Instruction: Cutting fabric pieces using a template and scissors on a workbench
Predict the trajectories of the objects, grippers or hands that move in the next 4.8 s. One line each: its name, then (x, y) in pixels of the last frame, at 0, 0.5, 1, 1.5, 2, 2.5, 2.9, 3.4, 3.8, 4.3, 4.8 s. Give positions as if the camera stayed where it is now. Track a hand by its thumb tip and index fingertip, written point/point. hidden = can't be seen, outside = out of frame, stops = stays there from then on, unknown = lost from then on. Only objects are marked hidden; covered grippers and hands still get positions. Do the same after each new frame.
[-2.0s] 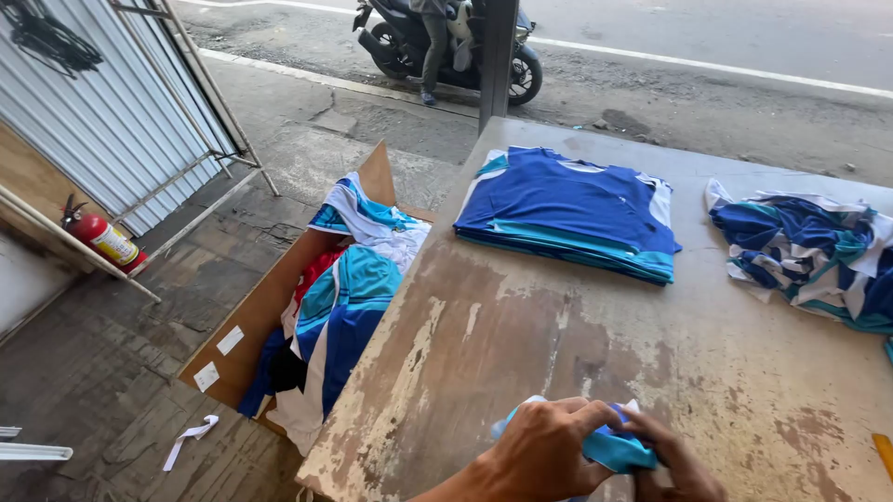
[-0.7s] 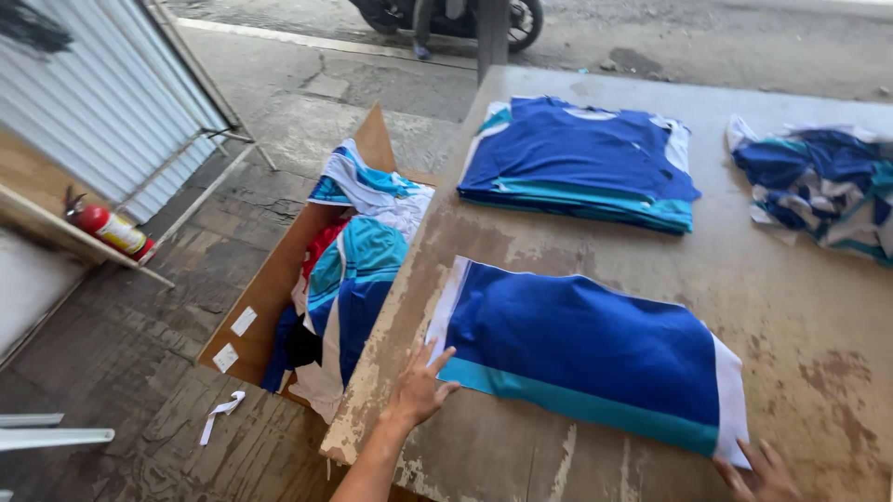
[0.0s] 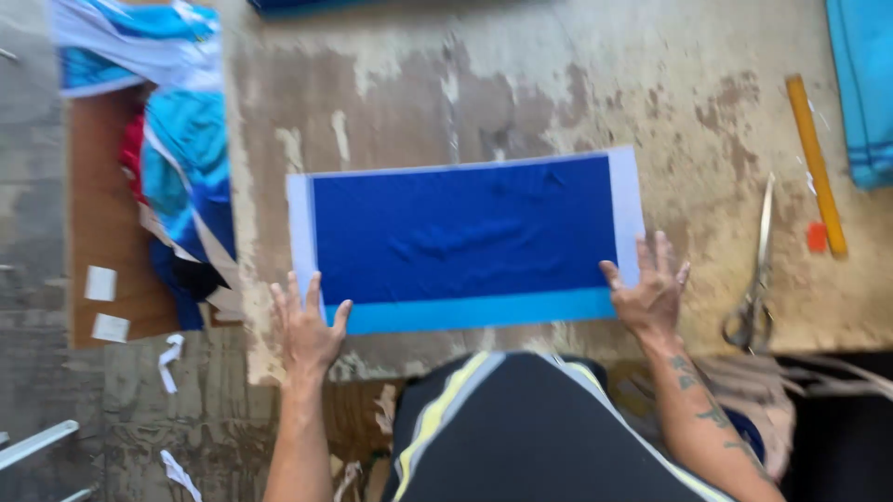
blue fabric panel with turquoise stripe: (463, 243) (480, 257) stops
blue fabric panel with turquoise stripe: hidden hidden hidden outside outside (821, 77) (619, 215) (351, 370) (425, 393) (492, 268) (501, 160)
left hand: (350, 301)/(318, 271) (370, 229)/(337, 195) (425, 76)/(372, 82) (448, 52)/(382, 73) (446, 59)/(381, 73) (753, 89)/outside (609, 178)/(596, 178) (437, 370)/(435, 376) (336, 382)/(330, 379) (317, 290)/(292, 260) (220, 157)/(232, 144)
right hand: (597, 264)/(633, 236) (575, 207)/(608, 164) (693, 5)/outside outside outside outside (672, 198)/(718, 113) (467, 402)/(468, 318) (521, 365)/(508, 349) (713, 223)/(714, 215) (807, 112)/(793, 120)

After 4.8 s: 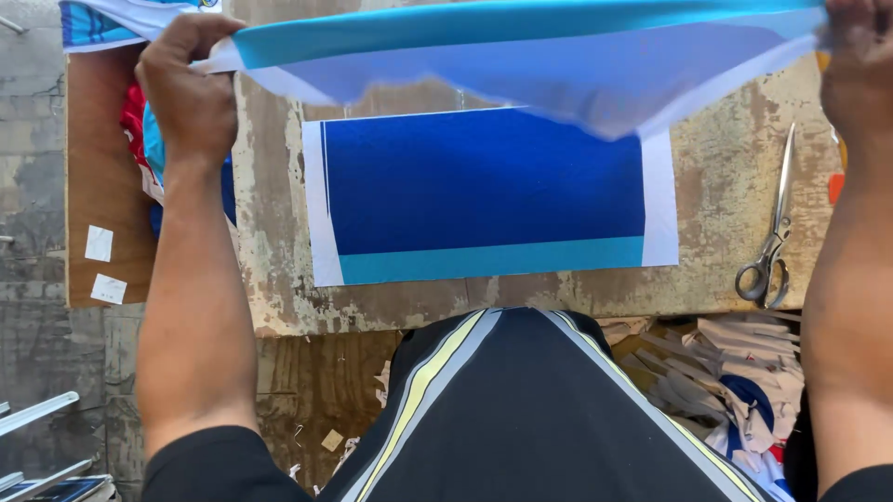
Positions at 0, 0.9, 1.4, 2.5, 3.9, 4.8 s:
blue fabric panel with turquoise stripe: (523, 59) (501, 148) (516, 169) (520, 188) (486, 200) (483, 201)
left hand: (231, 49)/(244, 31) (311, 218)/(296, 202) (322, 252)/(293, 237) (330, 272)/(309, 252) (327, 270)/(309, 253) (322, 271)/(325, 249)
right hand: (852, 2)/(834, 17) (686, 173)/(701, 168) (691, 206)/(707, 205) (679, 238)/(693, 235) (674, 244)/(691, 245) (680, 224)/(699, 226)

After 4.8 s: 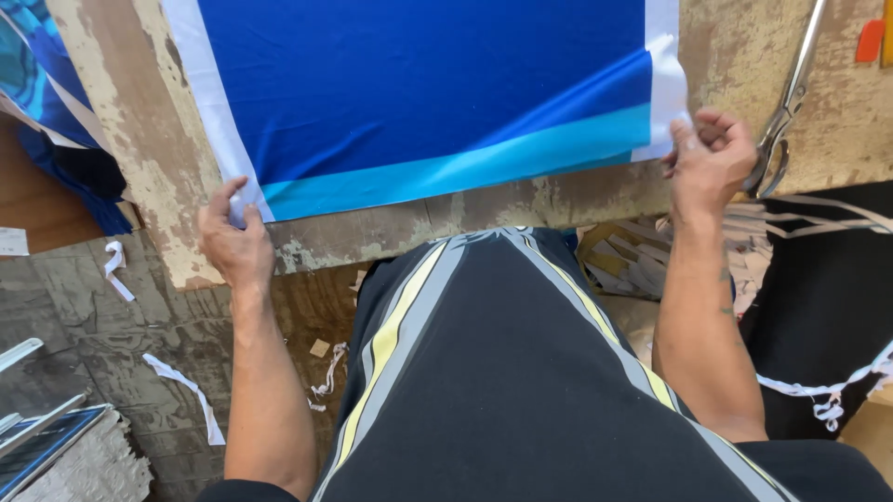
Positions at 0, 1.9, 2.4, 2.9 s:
left hand: (245, 206)/(240, 179) (196, 12)/(192, 19) (289, 65)/(212, 5) outside

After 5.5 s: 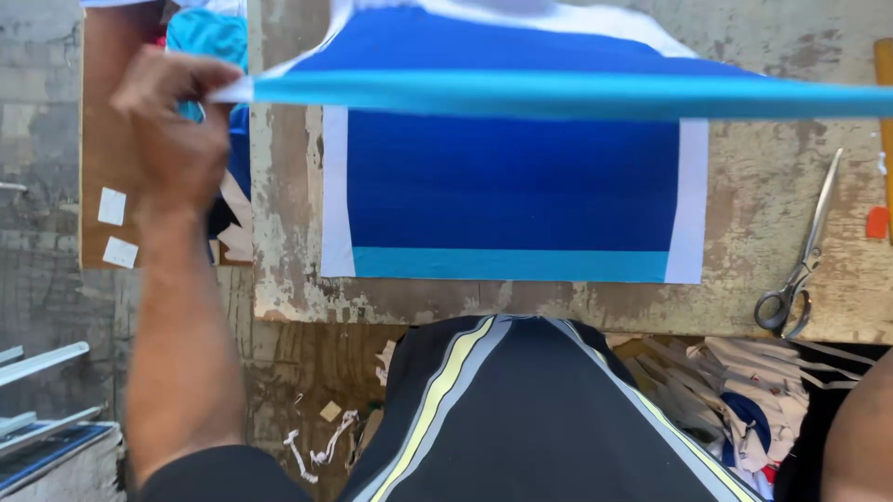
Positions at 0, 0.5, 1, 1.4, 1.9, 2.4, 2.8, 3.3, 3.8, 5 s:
blue fabric panel with turquoise stripe and wide white border: (537, 67) (503, 144) (518, 181) (509, 193) (514, 200) (509, 198) (507, 197) (510, 136) (549, 136) (515, 197)
left hand: (223, 74)/(230, 73) (319, 206)/(331, 198) (338, 248)/(312, 232) (332, 259)/(305, 243) (339, 263)/(319, 250) (329, 248)/(306, 238) (338, 259)/(320, 251) (280, 121)/(268, 118) (299, 146)/(277, 138) (322, 257)/(304, 249)
right hand: (873, 141)/(868, 120) (712, 198)/(709, 197) (715, 233)/(731, 232) (713, 246)/(727, 248) (698, 260)/(712, 259) (711, 262)/(730, 262) (693, 266)/(709, 266) unknown

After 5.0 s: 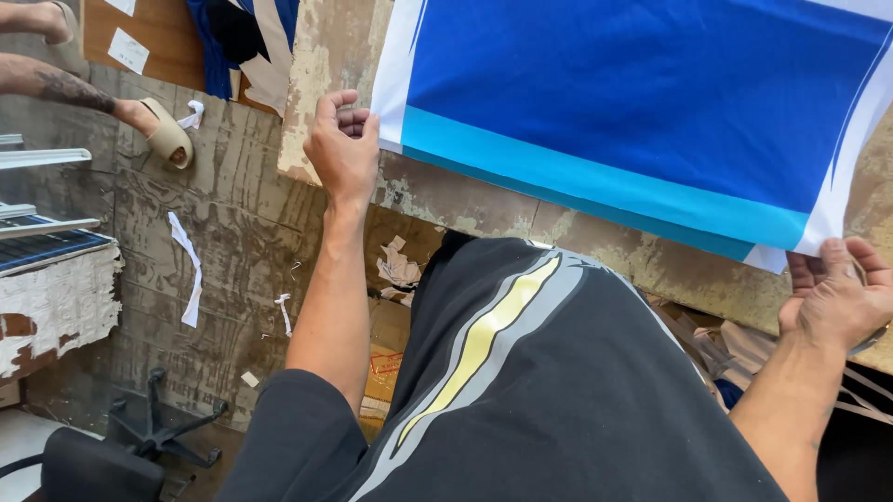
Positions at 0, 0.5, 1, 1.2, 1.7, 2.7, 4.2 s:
blue fabric panel with turquoise stripe and wide white border: (628, 105) (624, 100) (892, 74) outside outside outside hidden
left hand: (374, 113)/(356, 95) (379, 127)/(361, 108) (381, 124)/(367, 107) (380, 125)/(368, 107) (378, 127)/(368, 111) (380, 125)/(373, 112) (515, 0)/outside
right hand: (830, 238)/(851, 244) (803, 253)/(820, 259) (815, 253)/(836, 260) (795, 254)/(811, 261) (784, 253)/(805, 260) (781, 257)/(801, 264) (816, 121)/(872, 86)

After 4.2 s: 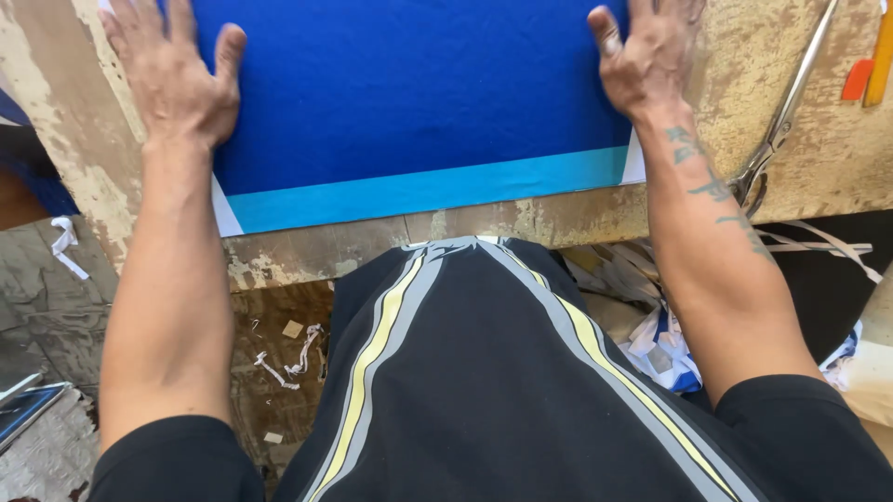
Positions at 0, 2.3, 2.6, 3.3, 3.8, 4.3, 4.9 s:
blue fabric panel with turquoise stripe: hidden hidden (450, 308) (492, 214) outside outside (398, 33)

